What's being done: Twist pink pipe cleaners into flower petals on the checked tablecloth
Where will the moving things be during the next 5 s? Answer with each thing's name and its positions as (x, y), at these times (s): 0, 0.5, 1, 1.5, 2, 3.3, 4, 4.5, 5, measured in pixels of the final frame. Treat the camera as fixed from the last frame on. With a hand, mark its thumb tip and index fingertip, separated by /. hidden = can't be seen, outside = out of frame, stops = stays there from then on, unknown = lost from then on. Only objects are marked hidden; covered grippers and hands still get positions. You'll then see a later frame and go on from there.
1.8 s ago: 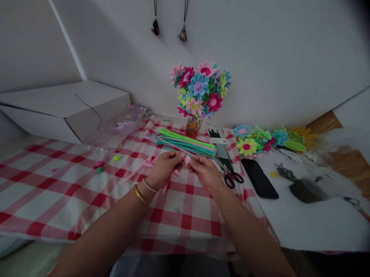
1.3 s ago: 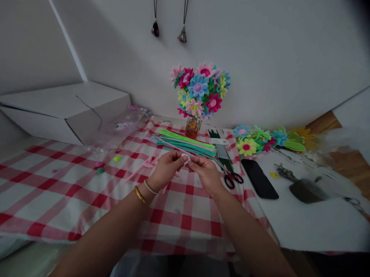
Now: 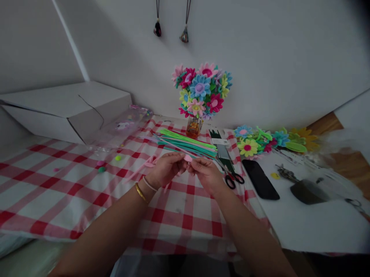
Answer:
left hand: (186, 155)/(188, 161) (189, 158)/(190, 162) (187, 159)/(187, 160) (190, 162)/(190, 163) (189, 162)/(189, 162) (189, 161)/(188, 166) stops

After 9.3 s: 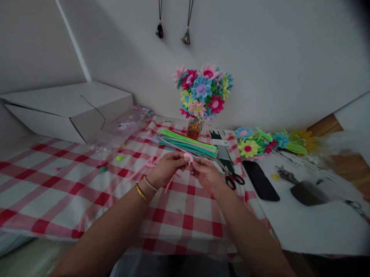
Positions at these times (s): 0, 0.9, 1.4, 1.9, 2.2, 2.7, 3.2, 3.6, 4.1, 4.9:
pink pipe cleaner: (172, 178) (172, 178) (173, 176) (177, 163) (180, 171) (185, 170) (187, 174) stops
left hand: (190, 158)/(190, 161) (173, 146)/(172, 148) (176, 174)/(169, 175) (174, 168)/(172, 171) (183, 174)/(181, 175) (185, 171)/(185, 172) (189, 168)/(191, 171) (190, 167)/(190, 169) stops
right hand: (193, 164)/(193, 164) (193, 164)/(192, 162) (195, 161)/(192, 160) (193, 164)/(190, 162) (188, 169)/(183, 166) (189, 169)/(188, 171) (192, 165)/(191, 166) (193, 166)/(192, 166) (194, 168)/(193, 171) (194, 164)/(192, 163)

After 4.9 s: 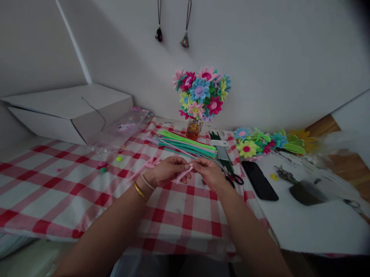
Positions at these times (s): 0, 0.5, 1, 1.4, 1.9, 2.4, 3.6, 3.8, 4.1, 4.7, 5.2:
pink pipe cleaner: (184, 173) (185, 176) (186, 174) (188, 168) (187, 167) (182, 170) hidden hidden hidden (190, 156) (189, 158)
left hand: (190, 166)/(191, 170) (192, 169)/(191, 172) (191, 167)/(192, 170) (190, 167)/(189, 170) (189, 166)/(188, 170) (187, 166)/(186, 170) (185, 163)/(183, 166) (186, 165)/(189, 168) (188, 162)/(189, 167) (192, 161)/(195, 160) (190, 163)/(189, 161)

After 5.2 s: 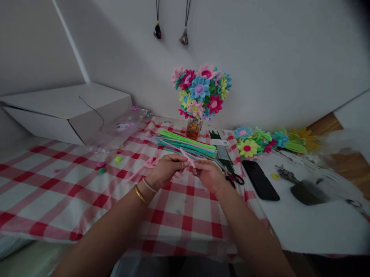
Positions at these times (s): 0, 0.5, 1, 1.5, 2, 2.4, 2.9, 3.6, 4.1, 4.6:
pink pipe cleaner: (188, 158) (188, 158) (194, 163) (189, 159) (189, 163) (188, 167) (188, 168) (188, 167) (190, 168) (187, 165)
left hand: (189, 164)/(189, 161) (191, 162)/(191, 166) (194, 168)/(193, 173) (190, 158)/(191, 161) (190, 161)/(188, 165) (189, 166)/(187, 169) (189, 169)/(188, 172) (187, 165)/(185, 172) (190, 168)/(189, 172) (188, 162)/(185, 168)
right hand: (195, 164)/(195, 166) (192, 167)/(191, 168) (198, 159)/(198, 159) (191, 162)/(189, 164) (192, 166)/(189, 167) (191, 169)/(188, 171) (192, 173)/(189, 174) (190, 170)/(186, 169) (194, 173)/(193, 178) (190, 168)/(189, 170)

